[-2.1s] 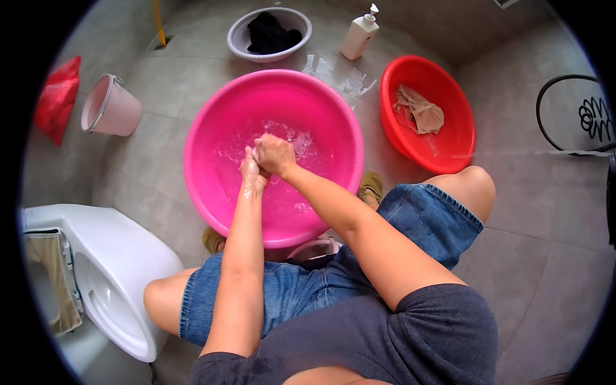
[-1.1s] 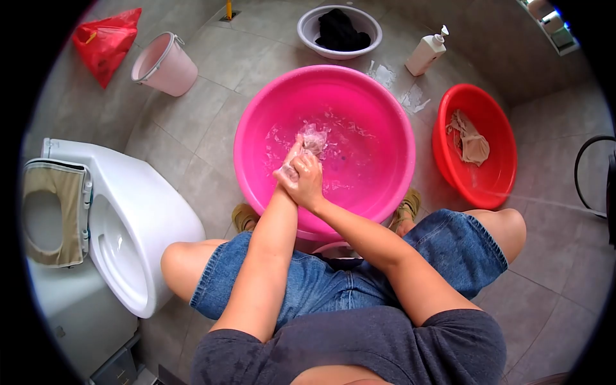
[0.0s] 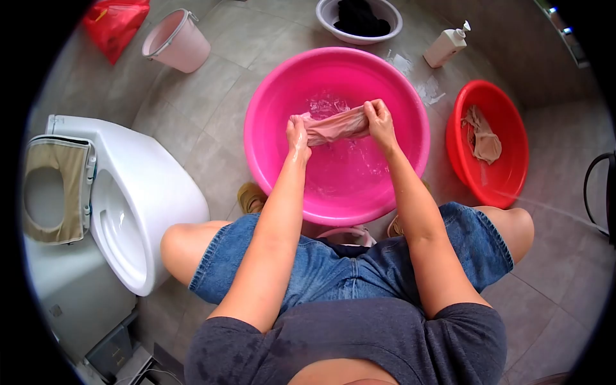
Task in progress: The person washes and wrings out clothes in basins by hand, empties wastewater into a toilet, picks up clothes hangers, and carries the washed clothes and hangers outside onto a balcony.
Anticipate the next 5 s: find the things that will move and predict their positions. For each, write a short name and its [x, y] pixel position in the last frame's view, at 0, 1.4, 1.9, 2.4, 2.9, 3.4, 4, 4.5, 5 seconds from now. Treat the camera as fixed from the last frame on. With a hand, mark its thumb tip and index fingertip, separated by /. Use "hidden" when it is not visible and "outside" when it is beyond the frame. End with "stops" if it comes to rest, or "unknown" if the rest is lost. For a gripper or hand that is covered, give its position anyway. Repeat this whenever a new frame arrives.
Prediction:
small pink garment: [336, 125] [319, 129] [329, 135] [321, 138] [340, 134] [332, 146] [346, 149] [351, 134] [353, 126]
left hand: [295, 115]/[306, 115] [317, 119]/[328, 118] [316, 131]/[316, 130] [310, 123]/[327, 126] [323, 121]/[320, 120] [305, 135]/[302, 137] [340, 120]/[350, 124] [363, 117]/[367, 112] [360, 128]/[355, 120]
right hand: [365, 103]/[365, 110] [300, 135]/[312, 143] [348, 148]/[351, 134] [298, 152]/[306, 150] [358, 125]/[368, 116] [339, 155]/[340, 149] [350, 166]/[340, 147] [346, 103]/[344, 101] [358, 90]/[359, 71]

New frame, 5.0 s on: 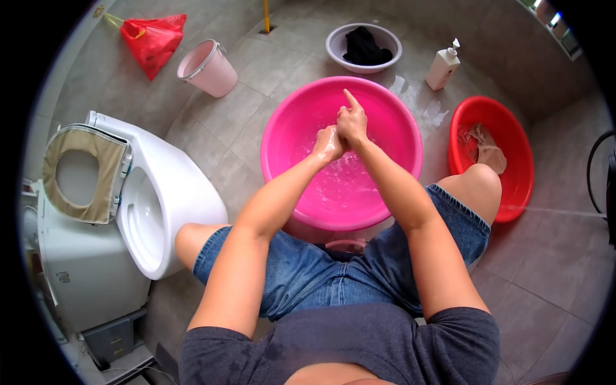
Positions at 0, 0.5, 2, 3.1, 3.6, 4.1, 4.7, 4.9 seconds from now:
small pink garment: [343, 141] [310, 136] [438, 93] [475, 152] stops
small lavender basin: [364, 47] [364, 47] [364, 47] [364, 50] [395, 87] [391, 81] stops
black garment: [365, 47] [365, 47] [365, 47] [365, 47] [365, 47] [409, 55] [334, 150] [330, 172]
left hand: [347, 140]/[344, 135] [328, 136]/[327, 129] [287, 138]/[279, 109] [285, 135]/[268, 109] [286, 135]/[268, 109] [285, 135]/[268, 110] [310, 134]/[313, 136] [316, 151]/[318, 155]
right hand: [342, 108]/[343, 93] [330, 126]/[301, 113] [441, 110]/[442, 106] [373, 68]/[386, 72] [391, 95]/[405, 83] [410, 52]/[417, 38] [333, 143]/[335, 126] [335, 169]/[336, 156]

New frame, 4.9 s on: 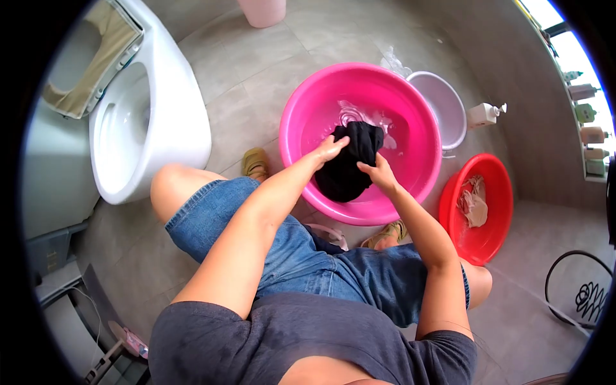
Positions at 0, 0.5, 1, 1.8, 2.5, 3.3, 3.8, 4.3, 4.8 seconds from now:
black garment: [349, 160] [405, 128] [376, 142] [380, 136] [373, 139] [385, 139] [390, 112] [360, 139] [361, 139]
left hand: [350, 135]/[344, 138] [380, 131]/[376, 130] [343, 149]/[345, 145] [311, 122]/[319, 118] [317, 115]/[321, 119] [349, 159]/[346, 158] [372, 79]/[392, 88] [344, 147]/[349, 122] [343, 134]/[346, 130]
right hand: [360, 163]/[364, 149] [419, 130]/[416, 113] [374, 113]/[370, 114] [344, 102]/[334, 98] [369, 99]/[363, 98] [400, 115]/[395, 120] [423, 95]/[424, 104] [360, 150]/[370, 127] [376, 153]/[374, 147]

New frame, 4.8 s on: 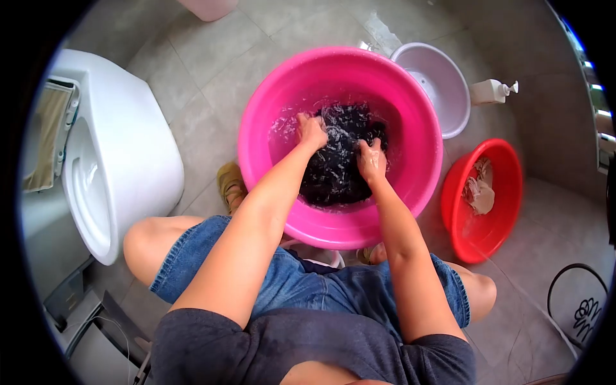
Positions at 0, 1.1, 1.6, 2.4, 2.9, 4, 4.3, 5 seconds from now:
black garment: [346, 133] [386, 107] [339, 127] [345, 139] hidden [342, 127] [343, 119] [452, 171]
left hand: [323, 134]/[326, 128] [308, 68]/[333, 26] [316, 154]/[324, 121] [312, 120]/[327, 98] unknown
right hand: [363, 152]/[361, 144] [477, 128]/[490, 93] [353, 157]/[362, 120] [381, 153]/[380, 146] unknown

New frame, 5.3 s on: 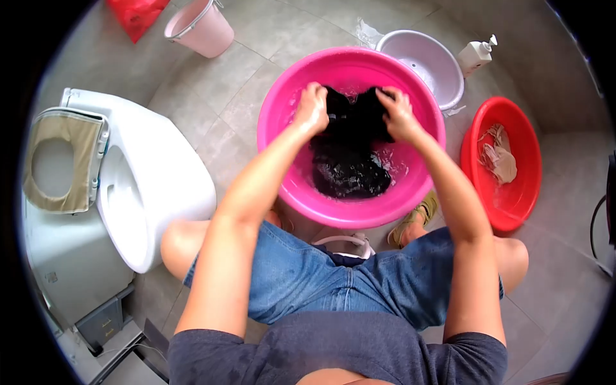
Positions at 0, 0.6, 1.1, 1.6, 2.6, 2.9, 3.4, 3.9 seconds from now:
black garment: [353, 116] [352, 124] [350, 110] [347, 116] [343, 123] [355, 115] [353, 65] [347, 121]
left hand: [320, 106]/[322, 90] [332, 140]/[340, 119] [299, 78]/[313, 60] unknown
right hand: [387, 119]/[376, 91] [372, 133]/[368, 113] [387, 86]/[384, 66] unknown

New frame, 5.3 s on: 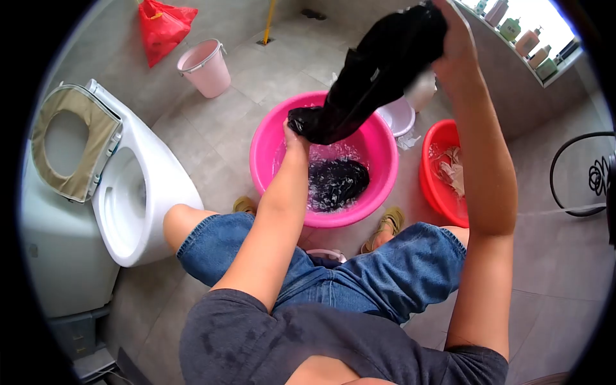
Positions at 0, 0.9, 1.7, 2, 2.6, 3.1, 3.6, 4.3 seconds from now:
black garment: [377, 69] [326, 122] [332, 117] [341, 116] [320, 131] [345, 107] [382, 108] [382, 108]
black garment: [337, 183] [337, 183] [337, 183] [337, 183] [337, 183] [337, 183] [348, 167] [319, 159]
left hand: [283, 114]/[302, 105] [301, 84]/[324, 92] [299, 111]/[308, 108] [343, 120]/[340, 118] [356, 161]/[356, 158] [344, 132]/[345, 124] [335, 171]/[333, 149] [304, 161]/[289, 154]
right hand: [426, 0]/[415, 5] [326, 104]/[330, 92] [355, 89]/[358, 86] [347, 93]/[347, 95] [309, 105]/[313, 104] [368, 79]/[373, 77] [401, 103]/[419, 106] [331, 178]/[330, 163]

